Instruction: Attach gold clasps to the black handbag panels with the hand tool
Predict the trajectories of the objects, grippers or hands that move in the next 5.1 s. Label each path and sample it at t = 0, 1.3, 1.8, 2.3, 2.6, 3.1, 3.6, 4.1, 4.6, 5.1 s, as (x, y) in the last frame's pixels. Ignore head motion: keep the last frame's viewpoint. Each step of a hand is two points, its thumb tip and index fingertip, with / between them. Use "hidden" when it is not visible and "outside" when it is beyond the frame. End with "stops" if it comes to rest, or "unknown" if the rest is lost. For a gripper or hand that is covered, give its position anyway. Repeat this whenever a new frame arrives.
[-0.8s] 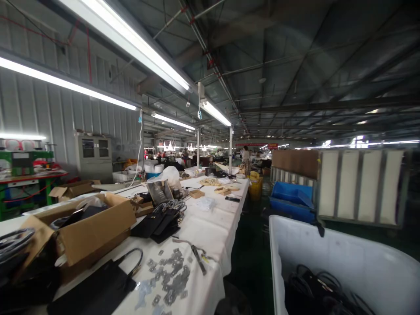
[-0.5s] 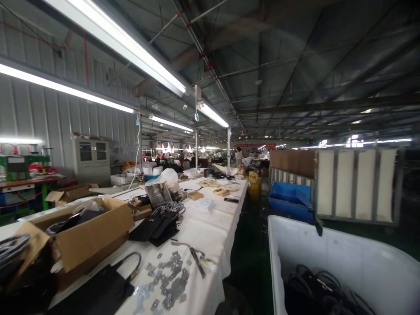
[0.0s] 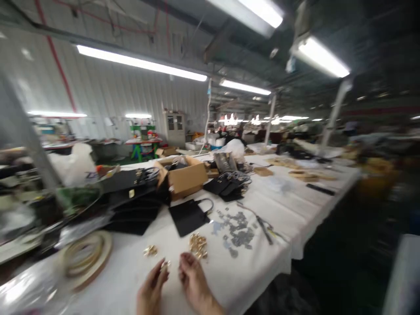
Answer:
small gold clasp: (165, 265) (170, 270) (171, 274) (171, 278) (179, 268) (202, 254) hidden hidden hidden hidden
right hand: (181, 259)/(180, 257) (176, 267)/(172, 268) unknown

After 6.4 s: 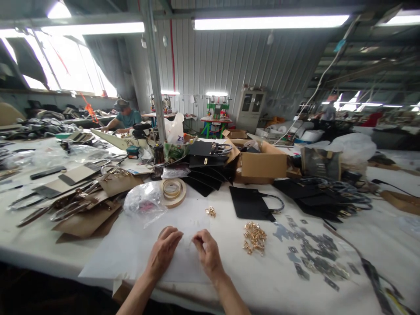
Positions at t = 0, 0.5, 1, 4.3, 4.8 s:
thin roll of clear tape: (168, 235) (158, 230) stops
small gold clasp: hidden hidden (213, 210) (225, 233) (230, 238)
left hand: (180, 238)/(183, 237) (176, 227)/(179, 217) (219, 217)/(217, 216) (228, 241)/(226, 233) (226, 240)/(227, 236)
right hand: (194, 240)/(193, 243) (234, 248)/(232, 249) (228, 246)/(225, 250) (249, 238)/(241, 236) (236, 241)/(233, 236)

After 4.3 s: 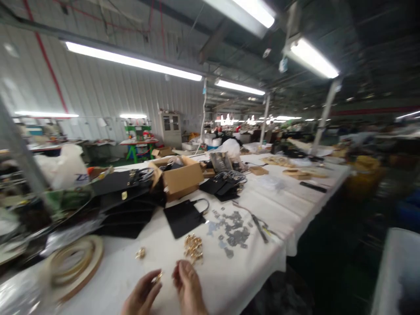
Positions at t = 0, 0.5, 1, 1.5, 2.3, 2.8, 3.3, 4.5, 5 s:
small gold clasp: (157, 277) (165, 278) (163, 284) (165, 283) (213, 239) hidden hidden hidden hidden
left hand: (161, 285)/(161, 275) (160, 285)/(163, 277) (162, 291)/(162, 280) (164, 291)/(161, 274) (157, 286)/(161, 285) outside outside outside outside/(89, 290)
right hand: (182, 262)/(176, 266) (171, 277)/(169, 271) (165, 283)/(164, 282) (170, 278)/(169, 282) (206, 239)/(206, 236) (187, 265)/(187, 256) outside/(113, 314) outside (153, 274)/(154, 276)

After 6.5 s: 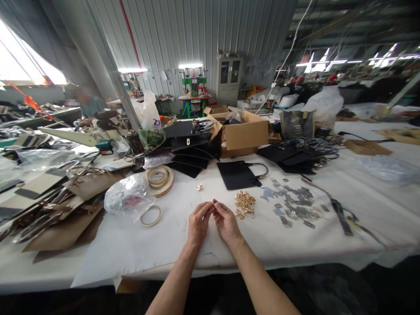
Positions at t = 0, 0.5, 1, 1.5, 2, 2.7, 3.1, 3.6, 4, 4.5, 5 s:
thin roll of clear tape: (151, 215) (151, 215) (151, 215) (151, 215) (151, 215) (151, 215) (151, 215) (162, 215) (172, 213) (167, 216) (165, 217)
small gold clasp: (213, 205) (212, 205) (212, 205) (211, 206) (220, 203) (262, 201) (262, 209) stops
left hand: (212, 210)/(214, 204) (211, 210)/(213, 204) (210, 210)/(212, 200) (209, 210)/(212, 202) (211, 211)/(206, 197) (205, 211)/(206, 203) (186, 216)/(184, 208) (167, 222)/(170, 211) (176, 222)/(180, 214) (175, 222)/(179, 211) (183, 220)/(186, 219)
right hand: (217, 205)/(216, 204) (217, 205)/(214, 199) (217, 205)/(212, 202) (215, 206)/(210, 205) (223, 203)/(220, 204) (261, 200)/(261, 196) (279, 205)/(275, 201) (219, 214)/(217, 207) (185, 217)/(184, 208) (187, 217)/(185, 218) (187, 219)/(183, 218)

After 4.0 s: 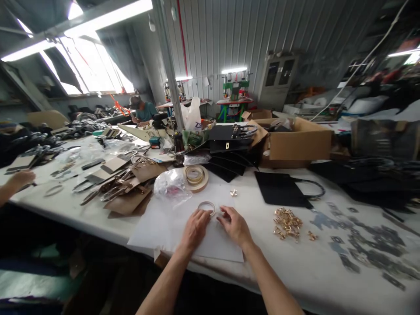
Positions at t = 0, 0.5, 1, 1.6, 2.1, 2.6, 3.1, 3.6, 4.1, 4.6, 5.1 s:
thin roll of clear tape: (206, 209) (202, 211) (199, 212) (201, 213) (195, 209) (189, 204) stops
small gold clasp: hidden hidden hidden hidden hidden hidden (235, 193) (247, 215) stops
left hand: (209, 219)/(214, 212) (208, 219)/(213, 209) (216, 218)/(218, 219) (216, 221)/(216, 220) (209, 211)/(212, 207) (217, 201)/(220, 192) (235, 197)/(237, 194) (243, 216)/(244, 212) (245, 216)/(246, 213) (245, 217)/(246, 215) (241, 211)/(244, 216)
right hand: (219, 217)/(218, 208) (220, 217)/(217, 217) (219, 219)/(216, 217) (218, 218)/(217, 218) (239, 212)/(237, 214) (254, 213)/(251, 216) (253, 213)/(251, 214) (253, 215)/(251, 215) (250, 216)/(248, 215) stops

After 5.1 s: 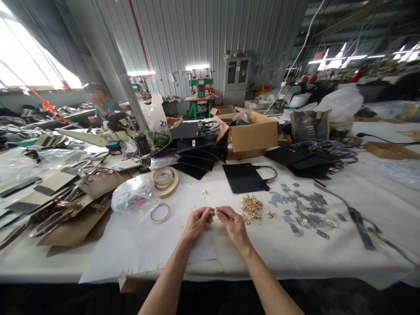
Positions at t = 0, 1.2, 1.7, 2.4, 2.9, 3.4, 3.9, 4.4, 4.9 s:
thin roll of clear tape: (160, 213) (160, 213) (160, 213) (172, 212) (179, 213) (175, 215) (176, 215) (176, 214) (165, 211)
small gold clasp: (213, 214) (216, 212) (258, 206) hidden hidden hidden hidden hidden hidden
left hand: (210, 209)/(215, 212) (211, 209)/(212, 204) (210, 214)/(211, 207) (175, 219)/(178, 210) (184, 223)/(189, 217) (187, 222)/(193, 215) (192, 222)/(195, 221) (190, 218)/(193, 217) (180, 207)/(182, 194)
right hand: (218, 214)/(216, 210) (220, 211)/(219, 215) (258, 204)/(259, 203) (214, 218)/(212, 212) (195, 216)/(191, 215) (196, 221)/(192, 221) (197, 220)/(194, 221) (195, 220)/(192, 222) (219, 211)/(217, 210)

